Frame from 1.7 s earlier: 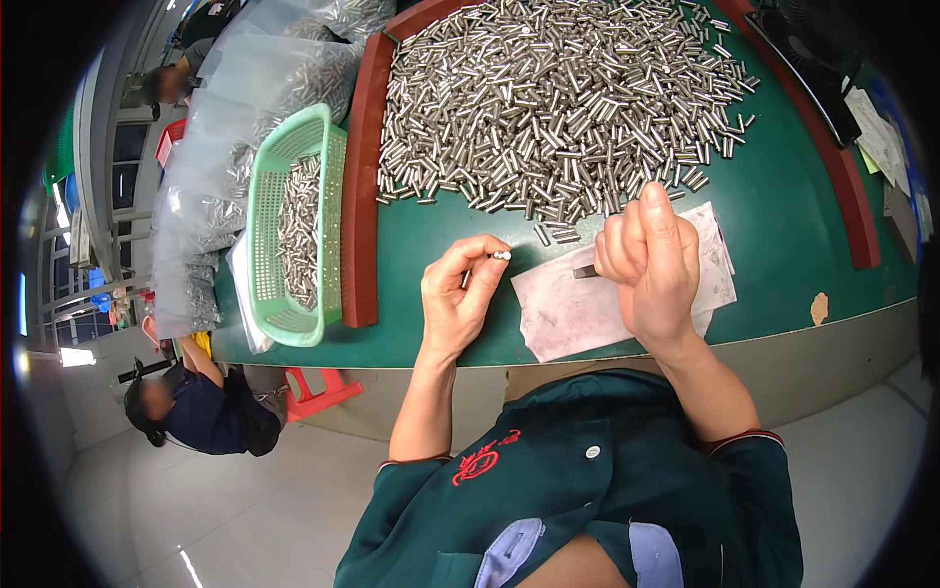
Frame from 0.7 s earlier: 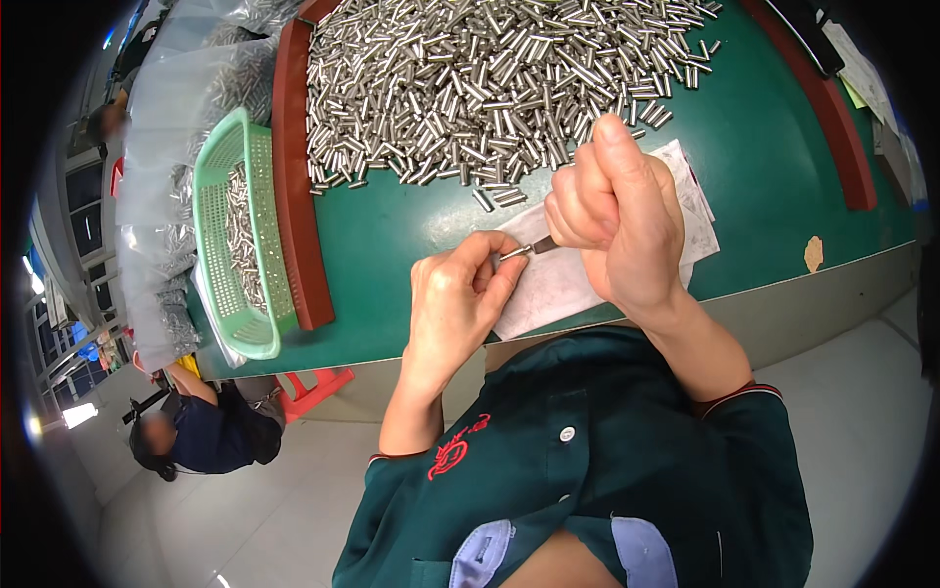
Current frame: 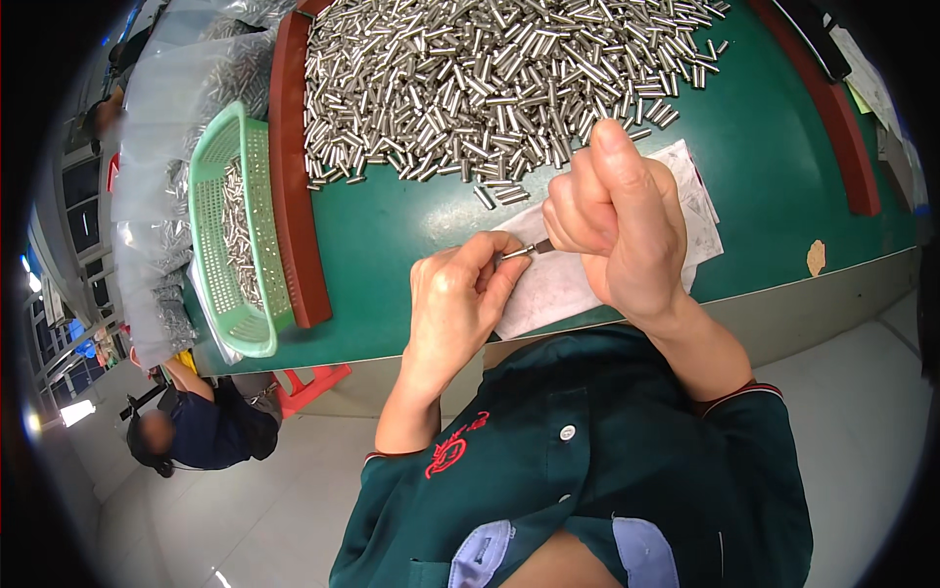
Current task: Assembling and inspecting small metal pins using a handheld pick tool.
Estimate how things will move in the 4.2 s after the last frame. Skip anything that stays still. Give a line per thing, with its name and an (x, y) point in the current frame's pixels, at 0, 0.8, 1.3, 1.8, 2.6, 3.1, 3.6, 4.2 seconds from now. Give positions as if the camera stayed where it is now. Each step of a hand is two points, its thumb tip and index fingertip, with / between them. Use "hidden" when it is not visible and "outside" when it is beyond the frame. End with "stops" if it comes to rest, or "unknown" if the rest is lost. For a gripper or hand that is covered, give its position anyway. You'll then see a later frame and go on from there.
small steel pin: (517, 253) (520, 250) (524, 243) (525, 243) hidden hidden (477, 233) (465, 239)
left hand: (516, 262)/(504, 254) (516, 263)/(505, 253) (514, 260)/(506, 246) (515, 258)/(509, 249) (521, 255)/(516, 248) (512, 244)/(505, 251) (477, 239)/(470, 226) (447, 231)/(465, 239)
right hand: (612, 121)/(618, 229) (577, 140)/(586, 231) (622, 120)/(618, 223) (626, 118)/(622, 222) (547, 173)/(548, 259) (590, 133)/(589, 216) (591, 130)/(601, 227) (601, 129)/(605, 224)

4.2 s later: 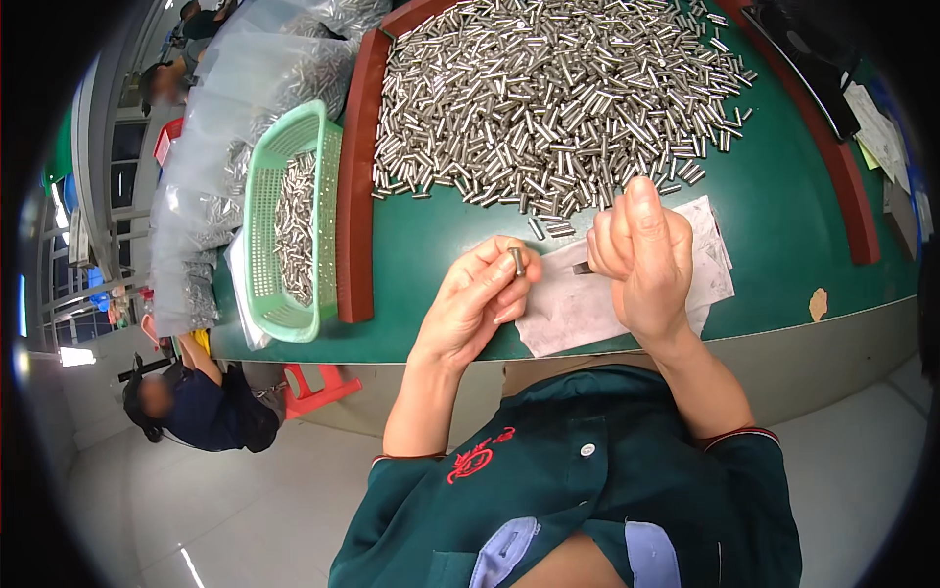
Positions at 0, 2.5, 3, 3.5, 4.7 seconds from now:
small steel pin: (536, 228) (518, 255) (514, 252) (540, 270) (561, 272)
left hand: (503, 252)/(516, 262) (503, 253)/(506, 251) (504, 243)/(523, 246) (540, 278)/(538, 268) (548, 279)/(542, 275)

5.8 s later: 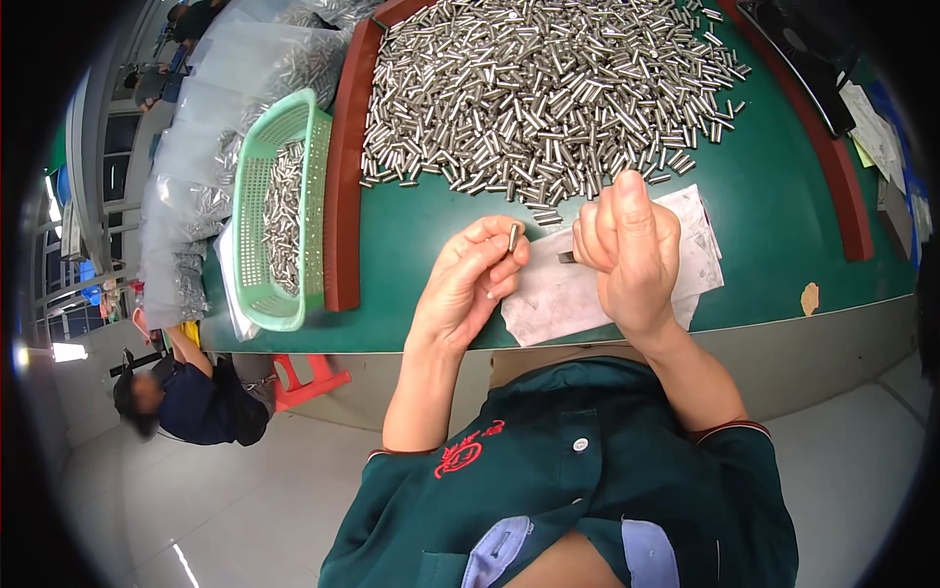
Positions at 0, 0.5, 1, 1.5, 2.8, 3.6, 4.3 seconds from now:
small steel pin: (549, 220) (549, 220) (537, 226) (507, 241) (542, 260) stops
left hand: (502, 239)/(511, 233) (534, 237)/(525, 231) (544, 238)/(530, 229) (492, 233)/(490, 237) (536, 271)/(522, 268) stops
right hand: (628, 177)/(617, 249) (634, 173)/(626, 247) (637, 174)/(628, 248) (640, 172)/(632, 245) (644, 166)/(631, 241) (646, 166)/(636, 245) (607, 174)/(603, 252)

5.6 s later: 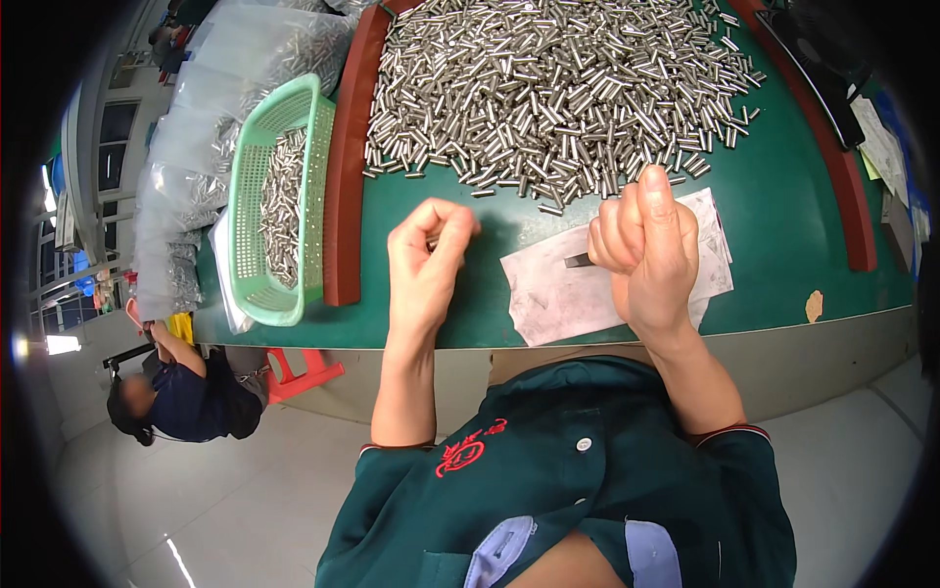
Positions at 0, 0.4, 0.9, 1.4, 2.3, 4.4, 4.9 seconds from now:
small steel pin: (483, 193) (492, 201) (557, 264) (556, 265) (521, 244) hidden hidden
small steel pin: (551, 210) (551, 210) (551, 210) (551, 210) (551, 210) (551, 210) (512, 231)
left hand: (462, 210)/(464, 235) (485, 218)/(475, 213) (540, 274)/(537, 270) (540, 275)/(536, 271) (507, 244)/(527, 231) (531, 228)/(524, 216) (501, 230)/(510, 231)

